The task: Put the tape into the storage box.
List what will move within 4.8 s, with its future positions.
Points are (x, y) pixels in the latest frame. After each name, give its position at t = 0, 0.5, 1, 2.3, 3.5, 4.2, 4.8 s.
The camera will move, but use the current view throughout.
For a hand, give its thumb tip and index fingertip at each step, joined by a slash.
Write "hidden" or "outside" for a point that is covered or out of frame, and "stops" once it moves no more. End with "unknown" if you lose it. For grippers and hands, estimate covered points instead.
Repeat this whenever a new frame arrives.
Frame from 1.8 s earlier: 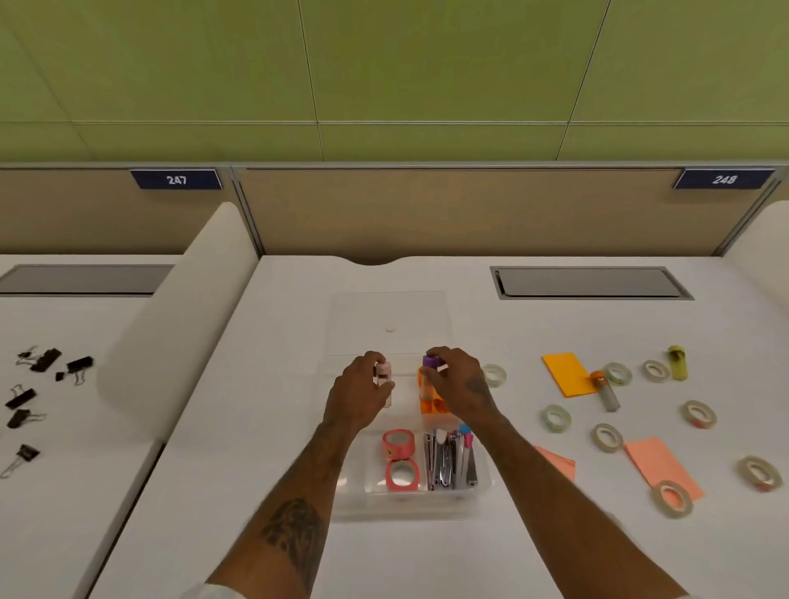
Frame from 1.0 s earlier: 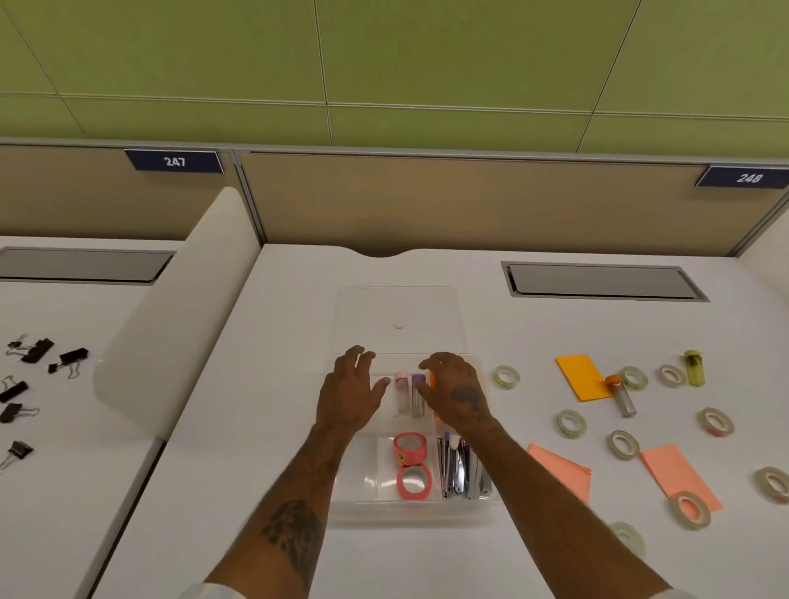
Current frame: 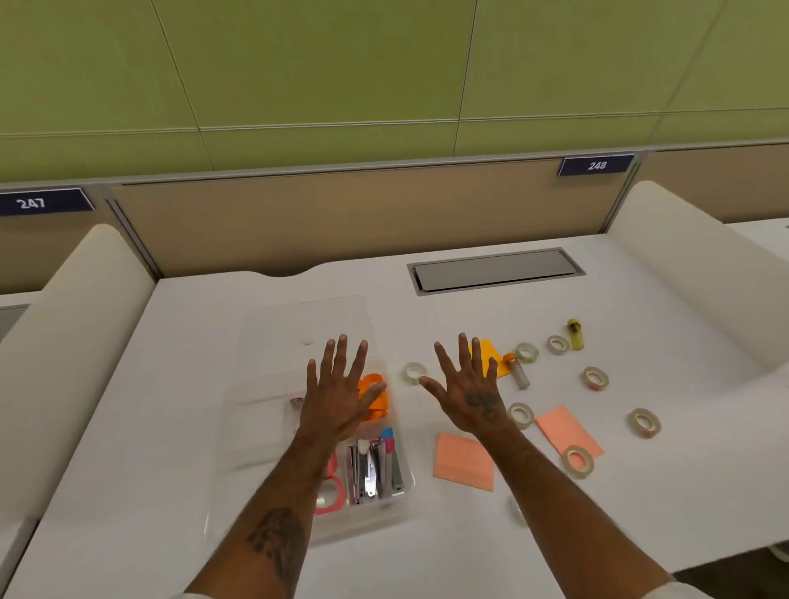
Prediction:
small vial with orange cap: (515, 371) (515, 371) (515, 371) (508, 351) (296, 388) (306, 415) (306, 415)
small yellow vial: (574, 333) (574, 333) (574, 333) (596, 320) (374, 359) (330, 377) (318, 408)
left hand: (381, 385)/(359, 341) (500, 356)/(471, 319) (546, 357)/(515, 327) (522, 358)/(507, 344) (302, 393)/(294, 373) (290, 393)/(275, 378) (286, 398)/(261, 362)
right hand: (426, 379)/(441, 342) (541, 352)/(547, 324) (587, 342)/(591, 321) (597, 326)/(603, 308) (367, 370)/(372, 347) (318, 388)/(326, 364) (318, 386)/(333, 346)

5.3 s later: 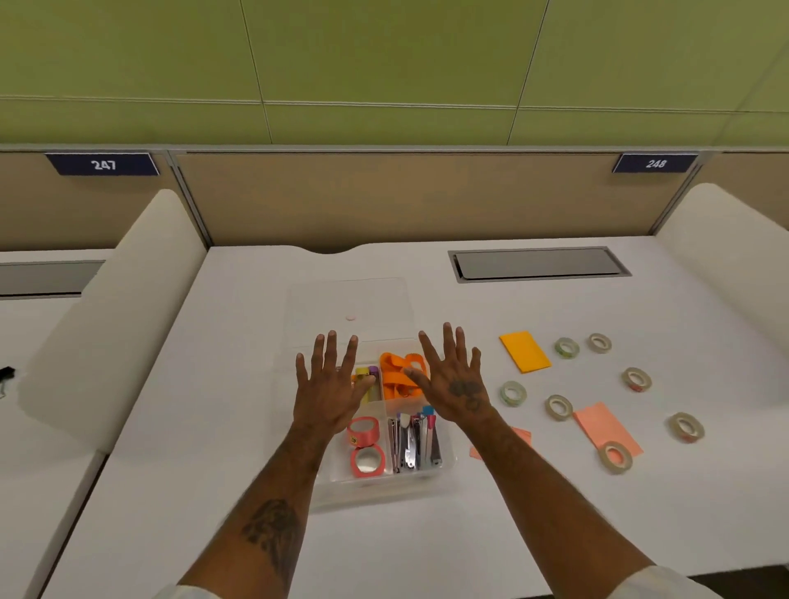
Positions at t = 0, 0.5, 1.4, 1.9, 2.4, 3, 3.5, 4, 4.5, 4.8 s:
clear greenish tape roll: (552, 495) (552, 495) (552, 495) (553, 490) (542, 463) (379, 422) (299, 446) (296, 472) stops
beige tape roll: (615, 457) (615, 457) (611, 451) (609, 448) (599, 429) (433, 391) (335, 416) (315, 437) (315, 454) (315, 454)
left hand: (374, 376)/(351, 339) (456, 400)/(437, 356) (580, 480)/(556, 426) (584, 504)/(552, 453) (572, 481)/(550, 445) (396, 431)/(380, 400) (307, 457)/(294, 428) (278, 453)/(262, 411) (287, 443)/(262, 396) (320, 431)/(299, 381)
right hand: (410, 369)/(425, 332) (498, 400)/(513, 365) (607, 472)/(611, 432) (617, 468)/(618, 432) (601, 445)/(609, 419) (433, 407)/(434, 374) (324, 436)/(329, 399) (302, 459)/(307, 420) (315, 439)/(325, 387) (357, 430)/(373, 376)

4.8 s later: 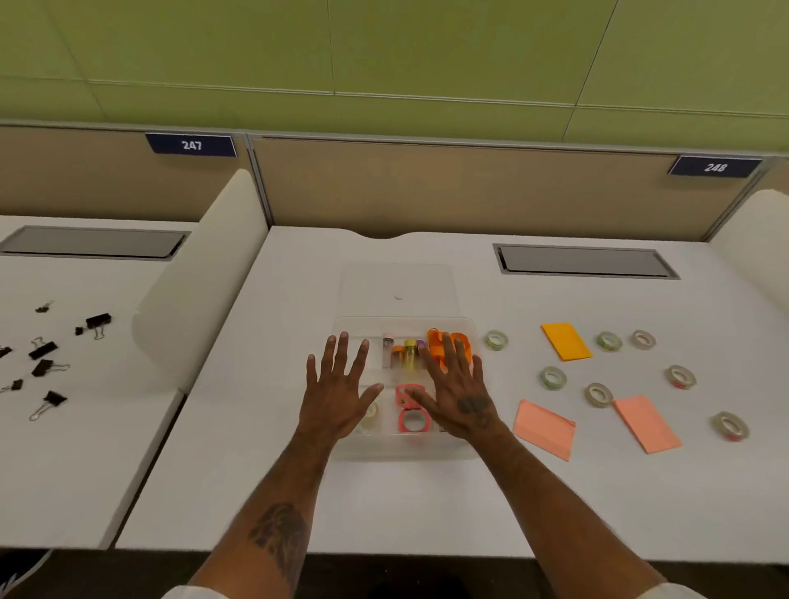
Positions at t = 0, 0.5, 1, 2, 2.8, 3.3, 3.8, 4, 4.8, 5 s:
clear greenish tape roll: (552, 378) (552, 378) (552, 378) (553, 376) (380, 376) (349, 386) (348, 396) stops
beige tape roll: (598, 394) (598, 394) (598, 394) (601, 373) (415, 364) (378, 375) (365, 378) (367, 391) stops
left hand: (379, 384)/(360, 340) (494, 380)/(482, 336) (573, 383)/(560, 344) (568, 379)/(558, 359) (390, 378)/(382, 353) (356, 389)/(347, 365) (336, 374)/(322, 344) (336, 376)/(321, 343) (433, 374)/(420, 333) (478, 371)/(461, 330)
right hand: (411, 387)/(427, 342) (522, 389)/(539, 355) (592, 397)/(600, 366) (603, 373)/(609, 358) (418, 370)/(418, 349) (370, 380)/(371, 354) (356, 383)/(359, 351) (363, 375)/(368, 344) (469, 383)/(485, 347) (511, 386)/(527, 355)

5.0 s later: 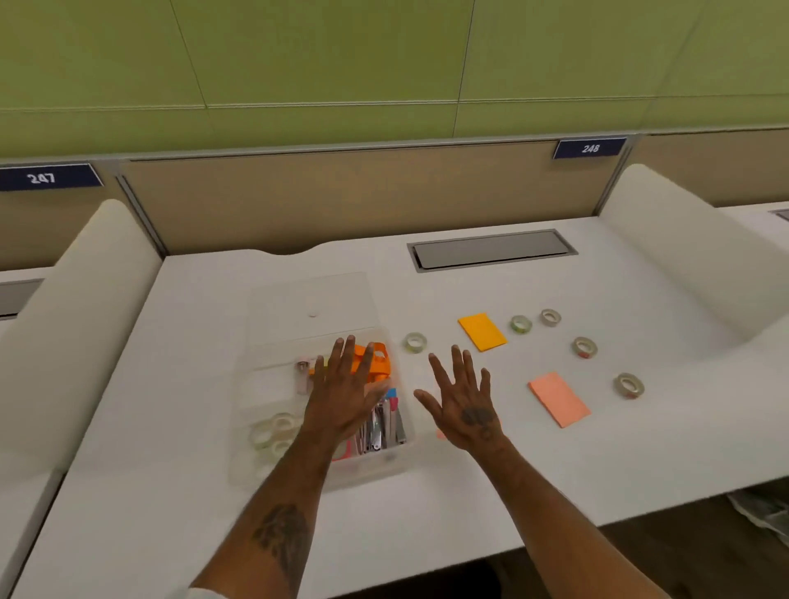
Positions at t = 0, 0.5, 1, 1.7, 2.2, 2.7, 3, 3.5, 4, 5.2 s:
tape roll with red marking: (583, 347) (583, 347) (583, 347) (584, 347) (564, 348) (458, 345) (374, 364) (266, 426) (251, 443) hidden
beige tape roll: (629, 385) (629, 385) (633, 386) (638, 388) (601, 373) (493, 352) (413, 365) (301, 408) (275, 426) hidden
left hand: (387, 384)/(367, 343) (516, 359)/(501, 321) (585, 353)/(572, 319) (592, 362)/(597, 335) (571, 353)/(569, 330) (468, 351)/(463, 329) (380, 373)/(375, 347) (271, 434)/(260, 402) (259, 455)/(241, 421) (297, 412)/(276, 366)
right hand: (421, 392)/(437, 356) (546, 374)/(557, 350) (610, 393)/(621, 371) (635, 380)/(644, 374) (600, 377)/(603, 357) (493, 360)/(494, 338) (411, 376)/(412, 351) (296, 427)/(296, 395) (266, 441)/(266, 407) (335, 423)/(346, 366)

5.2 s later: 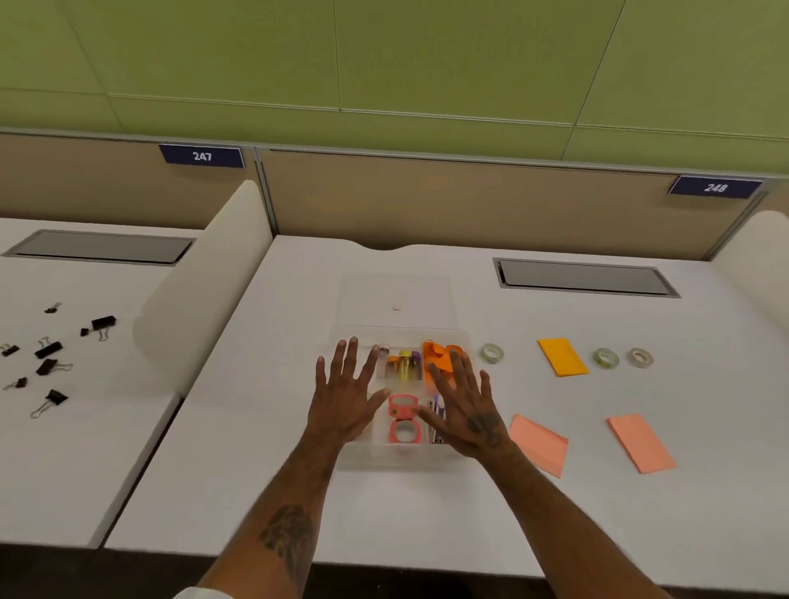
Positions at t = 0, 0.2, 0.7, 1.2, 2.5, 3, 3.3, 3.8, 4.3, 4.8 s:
green-cored tape roll: (605, 358) (605, 358) (605, 358) (605, 358) (609, 355) (584, 341) (535, 339) (423, 348) (350, 385) (342, 396)
small whitish tape roll: (640, 357) (640, 357) (640, 357) (640, 357) (647, 362) (623, 348) (575, 343) (474, 348) (399, 367) (382, 377)
left hand: (388, 388)/(372, 344) (424, 383)/(409, 345) (535, 370)/(521, 330) (602, 370)/(586, 334) (623, 362)/(615, 345) (599, 344)/(587, 327) (552, 343)/(542, 323) (432, 356)/(427, 334) (356, 389)/(355, 363) (346, 390)/(342, 356)
right hand: (418, 406)/(434, 358) (455, 401)/(471, 358) (567, 393)/(579, 358) (633, 385)/(640, 362) (652, 365)/(657, 349) (632, 350)/(638, 334) (585, 348)/(590, 329) (474, 354)/(481, 335) (396, 371)/(401, 351) (377, 386)/(377, 360)

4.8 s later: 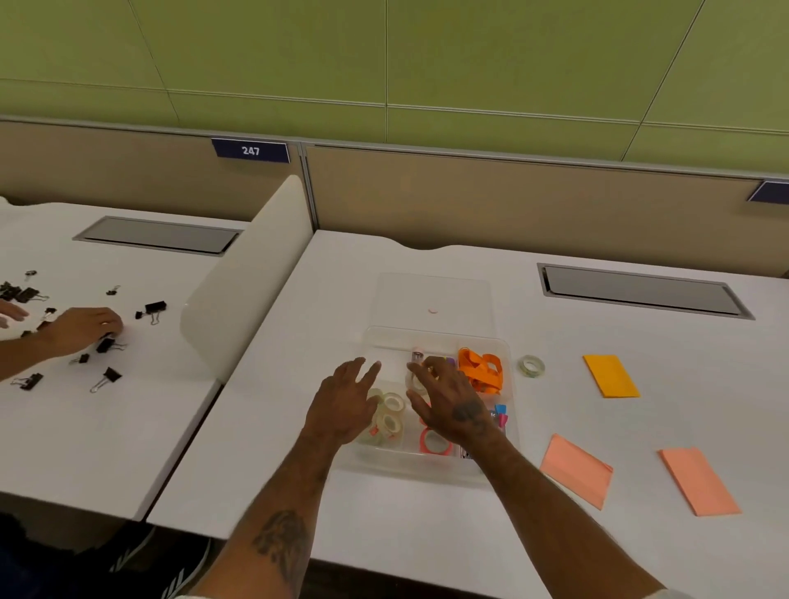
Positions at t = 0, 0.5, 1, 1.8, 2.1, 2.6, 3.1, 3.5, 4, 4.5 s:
small whitish tape roll: (415, 383) (392, 400) stops
clear greenish tape roll: (530, 366) (530, 366) (530, 366) (530, 366) (530, 366) (541, 368) (513, 357) (438, 368) (383, 401) (389, 401)
left hand: (378, 395)/(376, 359) (369, 388)/(359, 348) (427, 380)/(419, 340) (503, 372)/(484, 344) (508, 374)/(491, 342) (509, 376)/(492, 340) (474, 378)/(455, 341) (397, 423)/(371, 367) (384, 444)/(358, 380) (393, 437)/(366, 369)
right hand: (410, 393)/(412, 367) (391, 387)/(397, 353) (466, 387)/(482, 349) (533, 386)/(539, 365) (529, 378)/(530, 350) (538, 377)/(537, 360) (508, 366)/(518, 343) (437, 384)/(444, 356) (380, 419)/(379, 373) (397, 407)/(410, 361)

